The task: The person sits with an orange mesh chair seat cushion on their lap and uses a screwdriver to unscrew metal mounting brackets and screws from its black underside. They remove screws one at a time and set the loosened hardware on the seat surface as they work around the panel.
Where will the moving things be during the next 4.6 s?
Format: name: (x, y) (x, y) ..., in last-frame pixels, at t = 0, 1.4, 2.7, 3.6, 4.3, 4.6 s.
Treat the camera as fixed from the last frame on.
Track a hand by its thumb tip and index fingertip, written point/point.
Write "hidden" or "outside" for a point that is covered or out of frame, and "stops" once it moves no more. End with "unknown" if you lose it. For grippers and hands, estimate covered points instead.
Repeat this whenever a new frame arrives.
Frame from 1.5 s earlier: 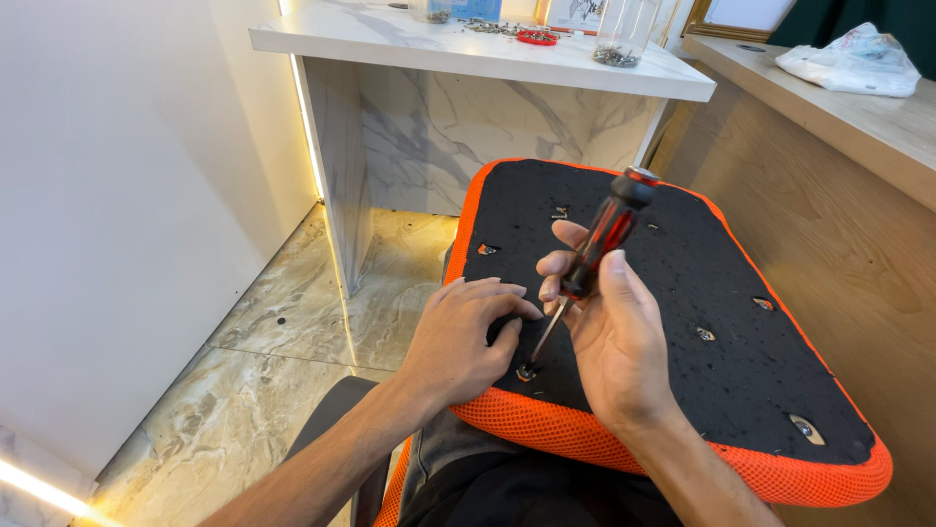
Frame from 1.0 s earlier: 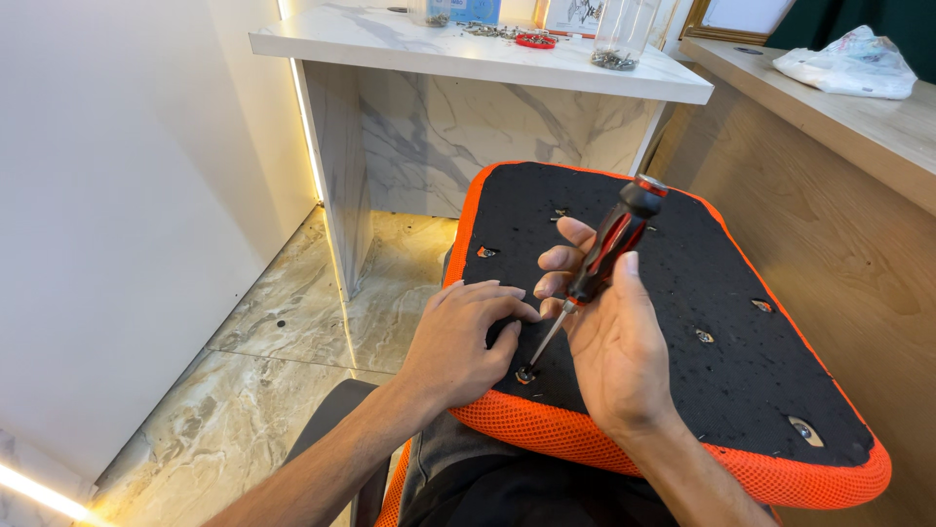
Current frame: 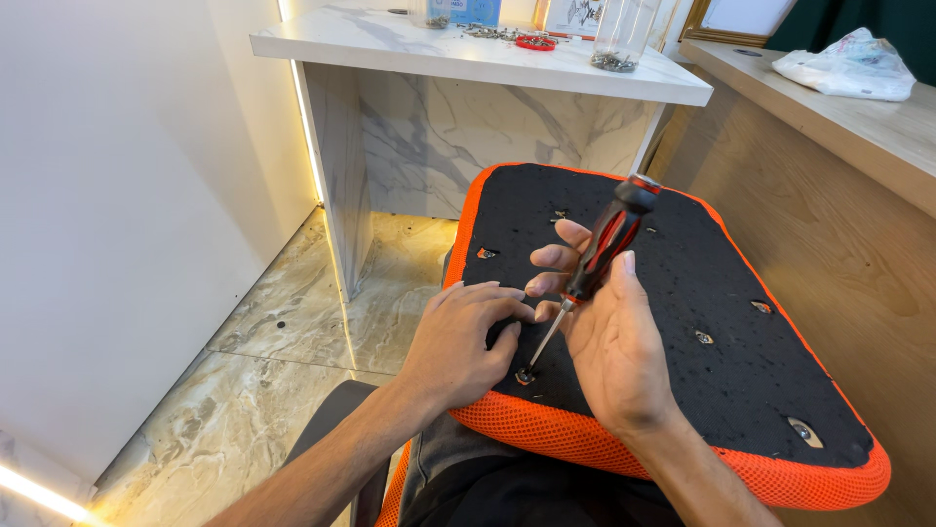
red and black screwdriver: (594, 262) (652, 292) (868, 308) (886, 313) (908, 319) (900, 318)
left hand: (519, 328)/(528, 317) (533, 346)/(542, 295) (788, 453)/(789, 427) (780, 447)/(783, 423) stops
right hand: (632, 261)/(564, 238) (658, 261)/(590, 242) (873, 286)/(847, 288) (901, 279)/(857, 296) outside/(880, 301) outside/(873, 304)

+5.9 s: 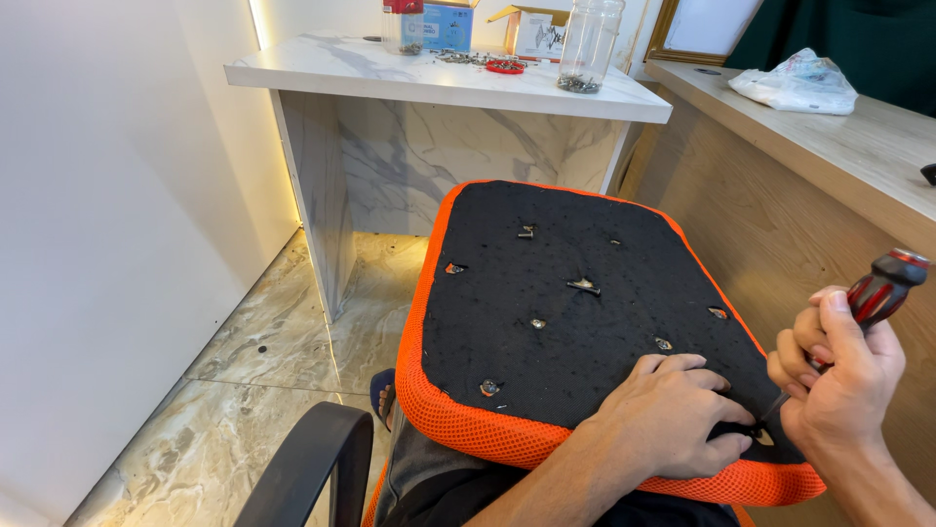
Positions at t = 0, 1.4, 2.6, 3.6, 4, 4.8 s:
red and black screwdriver: (853, 319) (820, 321) (802, 321) (823, 321) (810, 318) (803, 318)
left hand: (740, 455)/(747, 430) (741, 449)/(741, 405) (742, 453)/(735, 416) stops
right hand: (835, 293)/(818, 309) (854, 294)/(814, 291) (846, 290)/(811, 291) (907, 290)/(803, 264) (871, 285)/(786, 272) (832, 290)/(794, 299)

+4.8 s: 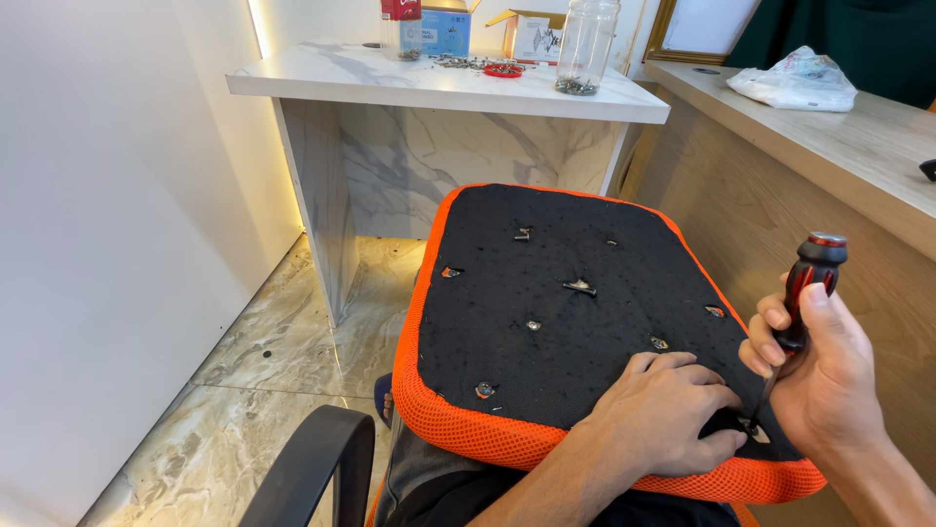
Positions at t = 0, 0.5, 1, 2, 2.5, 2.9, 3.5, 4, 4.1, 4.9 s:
left hand: (737, 448)/(733, 412) (735, 449)/(731, 412) (734, 453)/(731, 417) (735, 448)/(726, 387) (736, 449)/(724, 394) (734, 448)/(723, 396) (735, 448)/(724, 398) (734, 449)/(727, 383) (734, 449)/(727, 384) (735, 449)/(725, 395)
right hand: (827, 285)/(789, 295) (838, 272)/(788, 279) (852, 276)/(776, 286) (860, 277)/(769, 273) (814, 279)/(781, 257) (815, 286)/(785, 273) (838, 272)/(773, 275) (861, 277)/(760, 276) (852, 280)/(771, 282) (842, 275)/(762, 276)

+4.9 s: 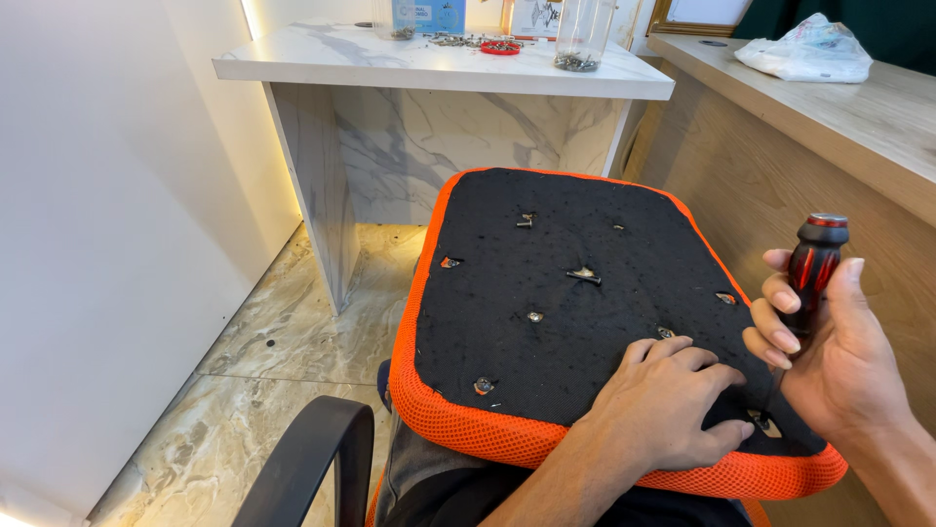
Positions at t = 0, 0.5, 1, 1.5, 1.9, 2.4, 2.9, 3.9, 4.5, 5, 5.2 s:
right hand: (863, 260)/(776, 261) (851, 266)/(777, 271) (842, 260)/(795, 279) (845, 265)/(790, 268) (840, 265)/(788, 260) (856, 267)/(789, 265) (888, 261)/(775, 249) (861, 263)/(779, 257) (837, 271)/(785, 257) (840, 271)/(796, 282) (882, 261)/(765, 259)

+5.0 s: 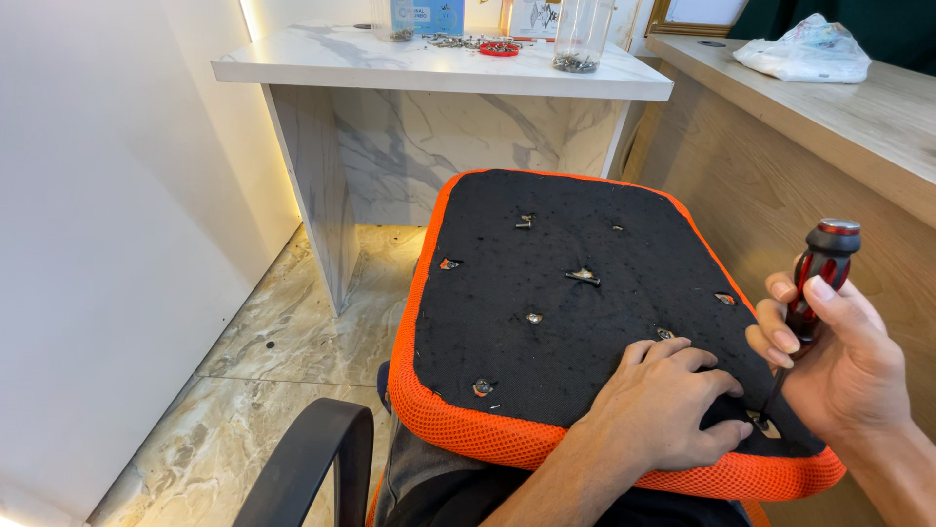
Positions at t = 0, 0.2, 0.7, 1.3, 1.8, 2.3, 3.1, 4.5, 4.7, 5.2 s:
right hand: (837, 271)/(794, 282) (879, 261)/(763, 260) (857, 257)/(755, 260) (825, 274)/(769, 268) (836, 268)/(775, 274) (840, 262)/(799, 277) (869, 264)/(791, 270) (840, 268)/(798, 268) (897, 261)/(783, 254) (890, 262)/(764, 256)

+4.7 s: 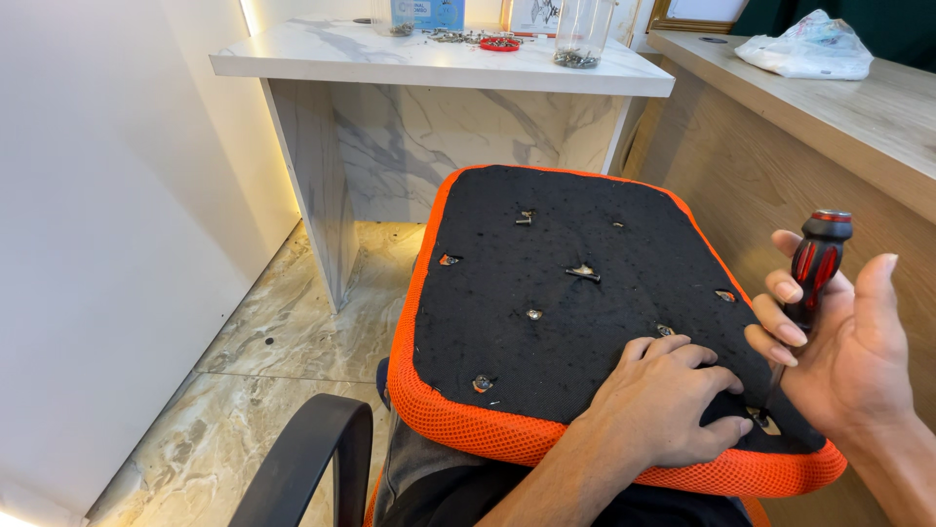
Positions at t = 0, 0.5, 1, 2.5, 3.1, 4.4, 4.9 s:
right hand: (897, 258)/(783, 250) (890, 258)/(764, 252) (879, 252)/(782, 265) (820, 280)/(787, 288) (883, 262)/(790, 274) (863, 261)/(780, 264) (886, 267)/(777, 263)

